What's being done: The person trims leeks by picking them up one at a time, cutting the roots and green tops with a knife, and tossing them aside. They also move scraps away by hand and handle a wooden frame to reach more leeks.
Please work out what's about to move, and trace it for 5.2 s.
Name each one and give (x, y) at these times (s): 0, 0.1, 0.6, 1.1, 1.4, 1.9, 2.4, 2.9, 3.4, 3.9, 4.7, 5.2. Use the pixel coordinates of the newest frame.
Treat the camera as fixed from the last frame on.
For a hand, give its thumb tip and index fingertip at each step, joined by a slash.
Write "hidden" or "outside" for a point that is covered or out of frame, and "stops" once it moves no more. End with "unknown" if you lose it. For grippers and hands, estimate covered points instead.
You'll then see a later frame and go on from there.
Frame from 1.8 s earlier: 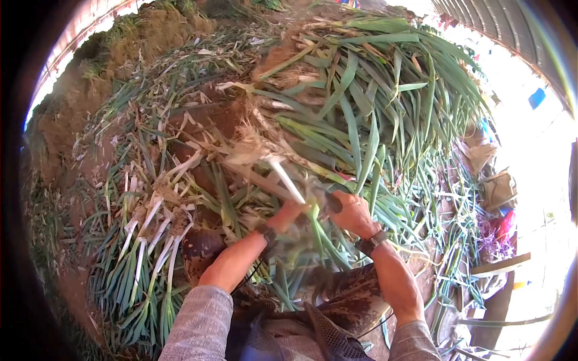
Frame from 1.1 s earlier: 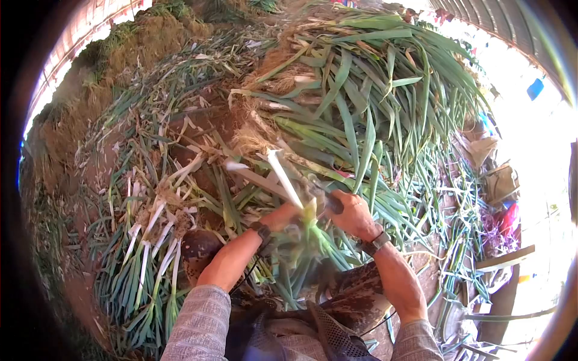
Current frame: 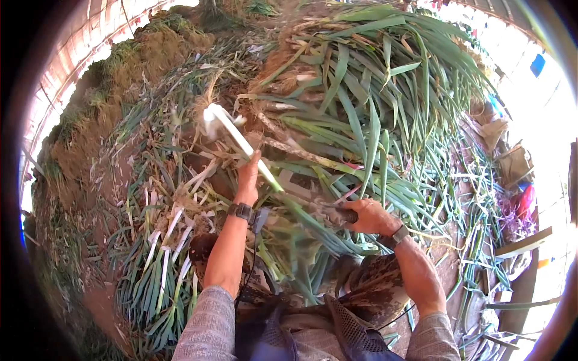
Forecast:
black-handled trimming tool: (334, 213) (338, 201) (364, 195) (393, 194) (390, 201) (368, 210) (349, 230) (335, 212) (326, 196) (324, 196) (327, 178) (328, 181)
slender white-stemmed leek: (269, 177) (260, 180) (297, 180) (322, 181) (319, 182) (280, 185) (288, 193) (287, 188) (279, 183) (268, 175) (284, 171) (279, 175)
thick leafy leek: (321, 161) (321, 161) (321, 161) (335, 158) (341, 156) (310, 182) (302, 187) (299, 188) (295, 182) (292, 185) (303, 173) (304, 181)
left hand: (256, 149)/(259, 154) (250, 149)/(254, 156) (299, 154)/(299, 156) (329, 159)/(330, 162) (321, 154)/(319, 158) (287, 161)/(287, 164) (295, 165)/(295, 169) (291, 163)/(286, 169) (286, 168)/(278, 172) (273, 161)/(270, 165) (295, 154)/(293, 156) (292, 160)/(291, 160)
right hand: (347, 220)/(342, 203) (350, 216)/(346, 199) (372, 211)/(376, 201) (396, 211)/(401, 206) (394, 219)/(397, 212) (378, 221)/(377, 210) (363, 236)/(362, 224) (343, 221)/(345, 211) (333, 203)/(337, 196) (333, 205)/(337, 198) (335, 189)/(340, 180) (336, 192)/(338, 181)

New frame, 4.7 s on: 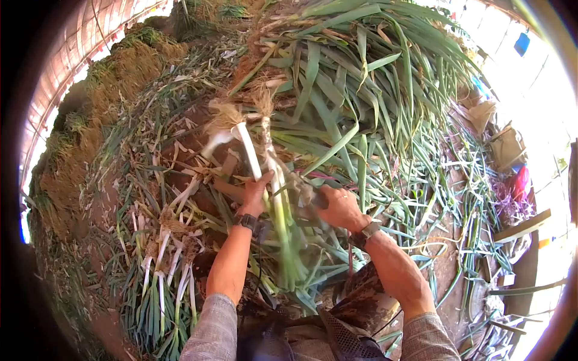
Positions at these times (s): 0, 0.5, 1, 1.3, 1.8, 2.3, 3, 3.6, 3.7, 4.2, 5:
black-handled trimming tool: (307, 192) (307, 197) (306, 194) (306, 192) (304, 196) (304, 199) (297, 205) (336, 209) (341, 209) (327, 213) (343, 205)
slender white-stemmed leek: (262, 188) (257, 193) (256, 196) (253, 198) (241, 194) (243, 192) (233, 194) (66, 202) (77, 214) hidden hidden
thick leafy leek: (276, 197) (274, 201) (273, 201) (268, 202) (255, 208) (259, 209) (250, 209) (75, 205) (78, 209) hidden hidden
leek with purplish skin: hidden hidden hidden hidden hidden hidden hidden (298, 179) (298, 179) (284, 172) (306, 190)
left hand: (271, 169)/(270, 170) (268, 176)/(268, 175) (262, 177)/(266, 176) (255, 176)/(264, 175) (238, 171)/(254, 179) (241, 169)/(256, 180) (249, 174)/(246, 171) (69, 151)/(67, 166) (83, 179)/(78, 186) (211, 172)/(214, 173) (289, 173)/(289, 174)
right hand: (316, 204)/(321, 192) (318, 208)/(319, 195) (313, 205)/(318, 191) (313, 205)/(318, 190) (315, 206)/(319, 192) (316, 210)/(318, 196) (311, 217)/(315, 202) (346, 224)/(349, 209) (350, 222)/(354, 210) (336, 220)/(338, 208) (350, 214)/(353, 203)

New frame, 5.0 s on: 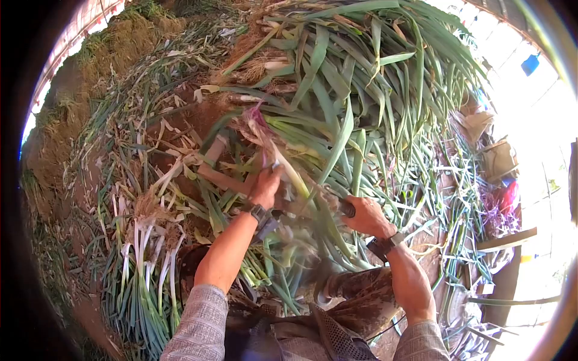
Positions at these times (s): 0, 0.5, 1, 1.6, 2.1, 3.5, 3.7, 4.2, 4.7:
black-handled trimming tool: (336, 204) (314, 206) (312, 204) (303, 191) (298, 210) (377, 235) (405, 255) (420, 258) (408, 237)
leek with purplish skin: (296, 182) (299, 208) (289, 202) (265, 202) (256, 209) hidden hidden hidden hidden
handful of leek leaf scraps: hidden hidden hidden hidden (280, 286) (272, 246) (282, 235) (276, 251) (197, 201)
left hand: (279, 164)/(280, 164) (279, 187)/(283, 190) (262, 170)/(259, 167) (246, 161)/(260, 169) (223, 160)/(247, 181) (264, 240)/(262, 219) (290, 230)/(288, 208) (303, 250)/(311, 237) (176, 184)/(174, 181)
right hand: (343, 215)/(346, 203) (325, 216)/(328, 205) (320, 214)/(321, 201) (315, 205)/(315, 186) (311, 221)/(311, 197) (381, 252)/(387, 240) (402, 272)/(408, 261) (412, 273)/(417, 274) (398, 255)/(404, 246)

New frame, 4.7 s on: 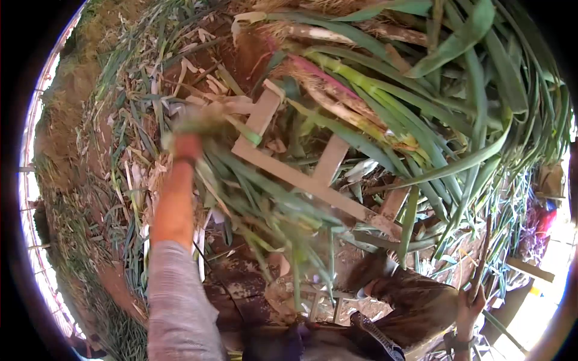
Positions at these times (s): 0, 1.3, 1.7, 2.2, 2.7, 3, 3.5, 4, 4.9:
black-handled trimming tool: (478, 275) (473, 261) (455, 239) (453, 294) (463, 207) (462, 181) (474, 174) (497, 215) (529, 194)
handful of leek leaves and peels: (303, 253) (175, 118) (128, 229) hidden hidden hidden hidden hidden hidden
small stool: (325, 302) (325, 302) (330, 300) (336, 298) (342, 295) hidden hidden hidden hidden
bunch of unpeeled leeks: (375, 122) (375, 122) (375, 122) (375, 122) (375, 122) (375, 122) (375, 122) (389, 129) (395, 99)
left hand: (201, 147)/(199, 142) (153, 92)/(142, 90) (358, 287)/(342, 260) (455, 285)/(454, 289) (376, 300)/(365, 299) (341, 318)/(338, 318) (420, 289)/(412, 291) (387, 146)/(387, 139) (398, 95)/(400, 97)
right hand: (463, 292)/(471, 283) (458, 275)/(473, 264) (450, 258)/(460, 246) (452, 310)/(471, 284) (473, 228)/(477, 213) (477, 198)/(478, 178) (493, 189)/(492, 171) (506, 229)/(505, 219) (528, 225)/(532, 193)

